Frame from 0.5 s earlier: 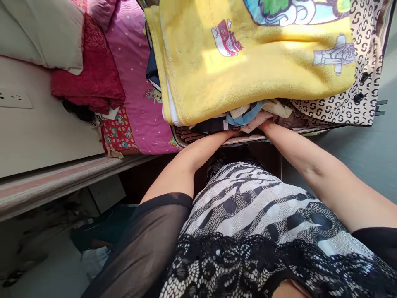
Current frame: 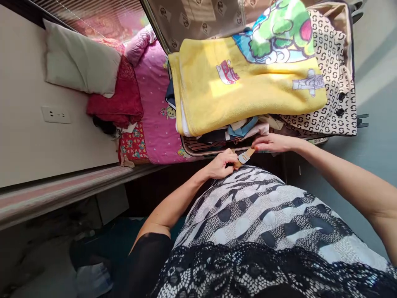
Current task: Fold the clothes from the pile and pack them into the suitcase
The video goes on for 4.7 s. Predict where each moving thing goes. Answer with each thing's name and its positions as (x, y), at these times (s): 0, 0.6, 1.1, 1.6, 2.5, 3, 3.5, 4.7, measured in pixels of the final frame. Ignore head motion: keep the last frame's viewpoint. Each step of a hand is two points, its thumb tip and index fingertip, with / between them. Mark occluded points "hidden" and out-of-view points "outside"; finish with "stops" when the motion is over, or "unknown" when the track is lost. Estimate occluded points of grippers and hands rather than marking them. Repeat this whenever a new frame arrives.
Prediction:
tan suitcase strap with gray buckle: (244, 157) (248, 156) (250, 156) (255, 161) (251, 158) (250, 157) (250, 156) hidden
beige garment with black letter pattern: (335, 79) (335, 79) (335, 79) (335, 79) (335, 79) (335, 79) (335, 79) (335, 89)
left hand: (232, 167)/(233, 171) (238, 163)/(241, 166) (245, 144)/(257, 140) (260, 138)/(266, 137) (259, 121)/(266, 110) (256, 135)/(264, 122) (295, 113)/(302, 96) (334, 91)/(349, 78)
right hand: (253, 147)/(251, 147) (253, 155)/(253, 153) (255, 158)/(247, 154) (257, 159)/(244, 154) (255, 159)/(244, 154) (253, 157)/(243, 153) (250, 153)/(244, 154) (250, 150)/(245, 151)

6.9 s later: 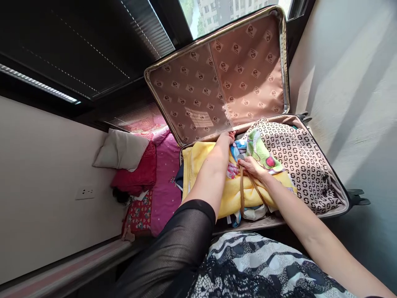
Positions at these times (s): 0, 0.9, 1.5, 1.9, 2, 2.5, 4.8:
tan suitcase strap with gray buckle: (242, 175) (242, 178) (242, 178) (242, 181) (241, 181) (244, 190) (246, 177)
tan suitcase strap with gray buckle: hidden (232, 138) (233, 151) (234, 151) (234, 150) (234, 152) (237, 154)
right hand: (236, 160)/(238, 165) (236, 161)/(238, 167) (233, 167)/(239, 169) (231, 169)/(241, 171) (232, 171)/(240, 172) (235, 182)/(244, 185) (240, 162)/(247, 166)

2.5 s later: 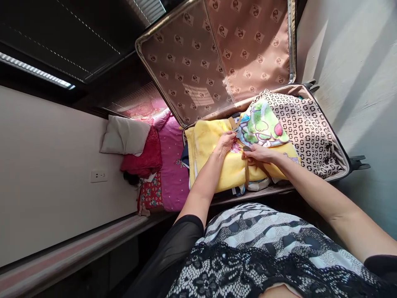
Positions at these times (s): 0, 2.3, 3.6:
tan suitcase strap with gray buckle: (247, 162) (248, 151) (247, 151)
left hand: (240, 134)/(234, 134) (246, 137)/(237, 140) (245, 140)/(242, 144)
right hand: (238, 155)/(246, 159) (243, 137)/(250, 141) (242, 135)/(245, 144)

